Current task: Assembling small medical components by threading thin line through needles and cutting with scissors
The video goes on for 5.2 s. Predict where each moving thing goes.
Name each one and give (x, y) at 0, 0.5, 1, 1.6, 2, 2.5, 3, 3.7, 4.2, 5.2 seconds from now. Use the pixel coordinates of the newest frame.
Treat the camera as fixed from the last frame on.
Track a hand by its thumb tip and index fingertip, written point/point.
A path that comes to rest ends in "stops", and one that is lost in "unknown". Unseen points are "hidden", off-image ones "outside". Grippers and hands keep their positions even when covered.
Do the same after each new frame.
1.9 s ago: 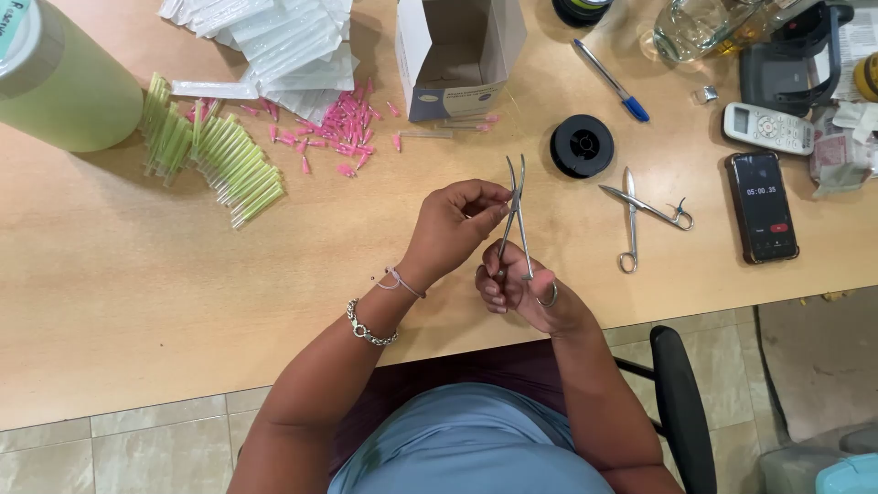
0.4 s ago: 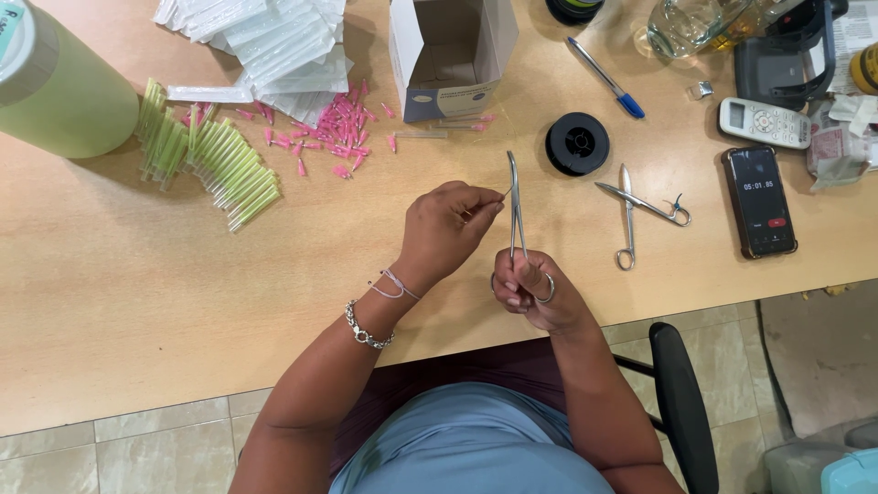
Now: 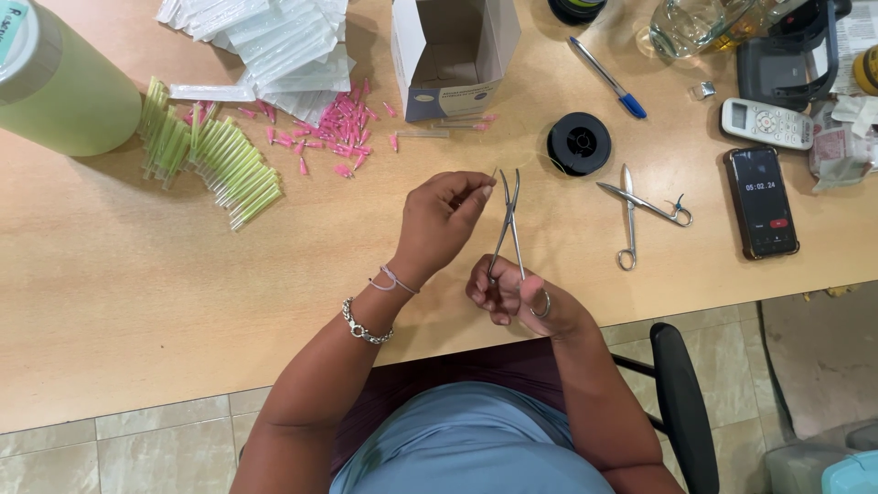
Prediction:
curved steel forceps: (509, 229) (514, 215) (511, 214) (511, 212) (497, 236) (517, 243) (509, 236) stops
needle with thin yellow line: (494, 176) (511, 191) (507, 185) (504, 183) (490, 171) (491, 179) (495, 191) stops
left hand: (484, 190)/(491, 183) (493, 205)/(500, 192) (490, 204)/(498, 187) (488, 201)/(496, 183) (480, 191)/(483, 178) (478, 199)/(485, 185) (481, 207)/(490, 193) stops
right hand: (545, 284)/(478, 287) (572, 259)/(486, 276) (557, 252)/(494, 279) (539, 250)/(507, 284) (525, 284)/(481, 304) (500, 299)/(519, 295) (495, 289)/(514, 290) stops

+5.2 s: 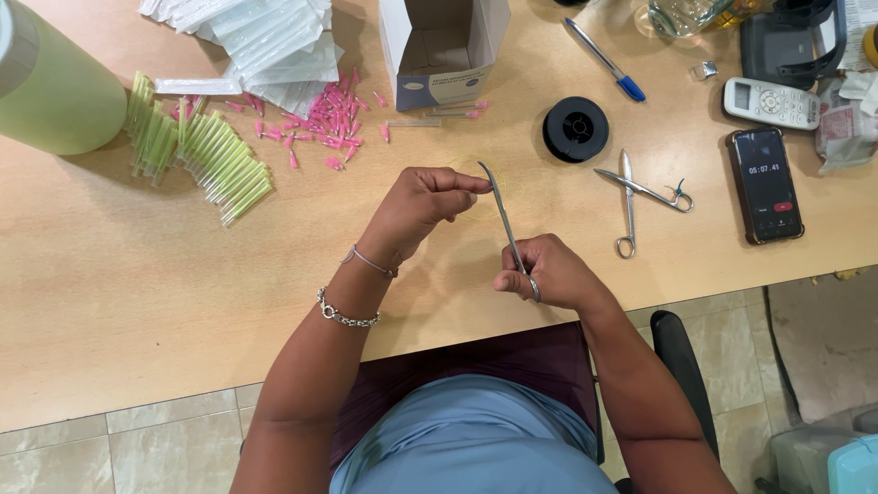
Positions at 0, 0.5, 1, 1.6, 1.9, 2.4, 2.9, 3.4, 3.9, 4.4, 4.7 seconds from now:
curved steel forceps: (508, 229) (507, 228) (516, 244) (560, 202) (550, 198) (554, 200) stops
needle with thin yellow line: (492, 184) (494, 183) (483, 183) (436, 126) (443, 129) (451, 145) (452, 149) (433, 165) (479, 146) (446, 150) (470, 145)
left hand: (474, 203)/(488, 182) (475, 201)/(487, 182) (467, 194)/(481, 179) (431, 142)/(431, 128) (439, 150)/(436, 137) (451, 164)/(446, 157) (453, 164)/(454, 153) (413, 128)/(411, 98) (460, 191)/(475, 166) (439, 150)/(435, 121) (456, 183)/(464, 152)
right hand: (491, 281)/(516, 284) (489, 281)/(514, 284) (495, 297)/(509, 286) (565, 247)/(586, 227) (564, 243)/(582, 211) (454, 134)/(448, 134) (455, 132)/(452, 134) (435, 165)/(436, 158) (482, 127)/(480, 125) (452, 153)/(450, 158) (472, 132)/(471, 131)

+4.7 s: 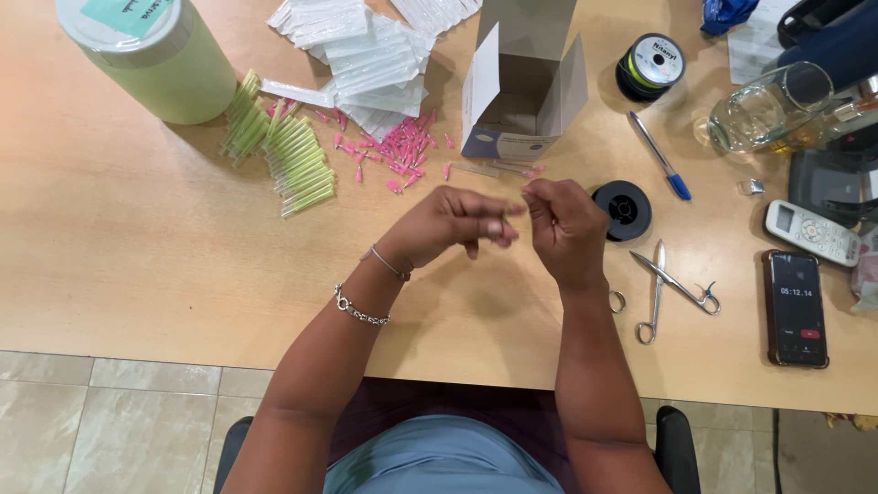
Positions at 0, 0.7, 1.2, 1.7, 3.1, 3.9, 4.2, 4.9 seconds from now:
needle with thin yellow line: (523, 200) (517, 203) (515, 202) (488, 183) (491, 186) (490, 234) (488, 239) (493, 213)
left hand: (502, 230)/(515, 205) (497, 231)/(512, 208) (495, 225)/(512, 204) (486, 186)/(489, 154) (496, 196)/(499, 184) (489, 246)/(490, 235) (490, 252)/(491, 240) (486, 224)/(494, 208)
right hand: (528, 189)/(527, 188) (523, 192)/(518, 196) (522, 192)/(519, 196) (493, 206)/(495, 207) (510, 206)/(499, 193) (492, 246)/(493, 220) (492, 242)/(491, 236) (500, 213)/(500, 211)

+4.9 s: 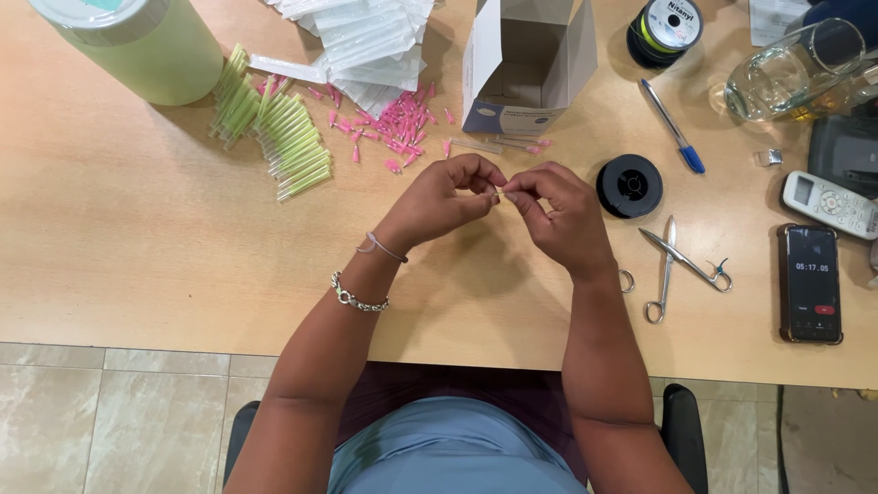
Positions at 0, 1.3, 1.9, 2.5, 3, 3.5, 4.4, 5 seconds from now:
needle with thin yellow line: (499, 191) (507, 188) (487, 186) (486, 181) (483, 188) (544, 157) (506, 178) (502, 186)
clear plastic needle cap: (476, 144) (476, 144) (476, 144) (476, 144) (476, 144) (484, 148) (479, 166) (468, 165)
left hand: (492, 203)/(500, 185) (493, 186)/(496, 182) (484, 191)/(483, 193) (485, 184)/(486, 180) (477, 193)/(473, 195) (473, 157)/(480, 144) (502, 179)/(498, 183) (502, 188)/(487, 194)
right hand: (506, 191)/(507, 189) (513, 181)/(514, 178) (492, 198)/(485, 162) (496, 181)/(489, 174) (490, 190)/(487, 186) (553, 160)/(554, 156) (511, 178)/(509, 175) (507, 185)/(503, 181)

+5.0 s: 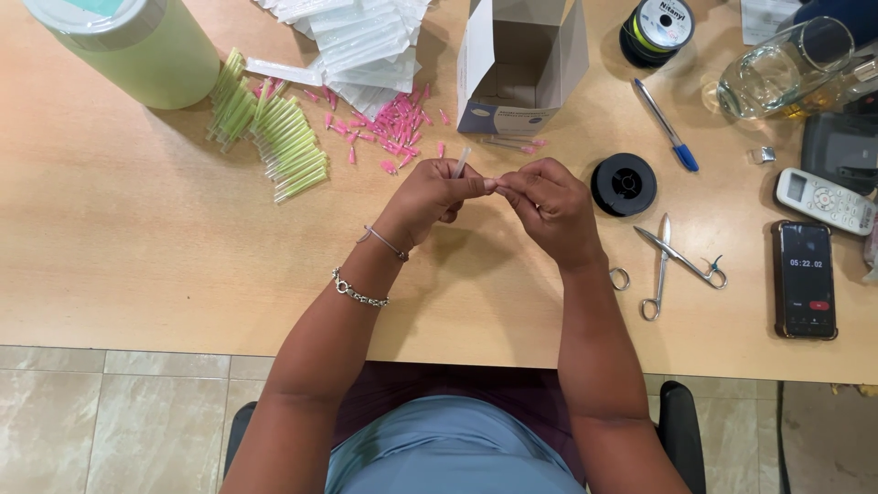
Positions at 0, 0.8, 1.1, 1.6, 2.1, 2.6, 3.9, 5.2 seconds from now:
needle with thin yellow line: (495, 184) (510, 172) (504, 174) (498, 178) (503, 181) (500, 177) (498, 192) (504, 174)
clear plastic needle cap: (461, 163) (491, 174) (492, 174) (490, 177) (499, 181) (495, 177) (499, 191) (501, 174)
left hand: (495, 186)/(481, 192) (488, 177)/(505, 161) (487, 181)/(503, 165) (486, 176)/(490, 172) (489, 178)/(500, 182) (500, 188)/(502, 165) (499, 195)/(500, 191) (493, 178)/(509, 163)
right hand: (500, 183)/(496, 179) (520, 171)/(520, 168) (515, 173)/(512, 170) (506, 173)/(505, 168) (496, 188)/(507, 164) (516, 176)/(520, 162) (495, 200)/(501, 181) (512, 173)/(516, 171)

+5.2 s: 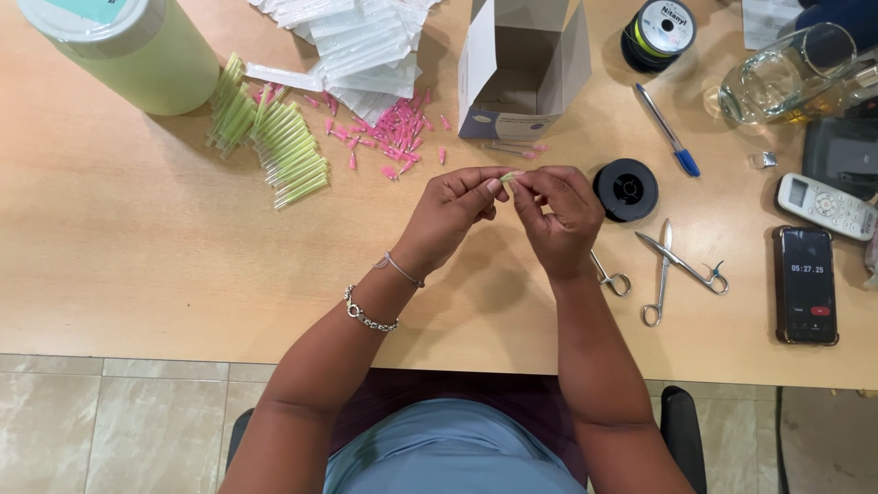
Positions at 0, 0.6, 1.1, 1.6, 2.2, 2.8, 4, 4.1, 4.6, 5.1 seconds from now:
black spool of line: (626, 189) (626, 189) (626, 189) (626, 189) (626, 189) (626, 189) (633, 185) (641, 175) (593, 244) (585, 228)
needle with pink hub: (513, 150) (513, 150) (513, 150) (520, 151) (506, 180) hidden (503, 209) stops
left hand: (495, 182)/(511, 168) (490, 174)/(504, 166) (260, 117)/(264, 115) (283, 122)/(271, 118) (497, 184)/(497, 175) (476, 179)/(486, 166) (473, 190)/(471, 173) (481, 190)/(477, 173) (538, 264)/(536, 193) (542, 275)/(541, 220)
right hand: (514, 178)/(518, 176) (511, 177)/(509, 167) (553, 161)/(545, 152) (531, 165)/(529, 154) (510, 178)/(514, 170) (567, 156)/(564, 134) (595, 193)/(651, 157) (601, 193)/(674, 139) (584, 287)/(619, 191) (614, 247)/(616, 194)

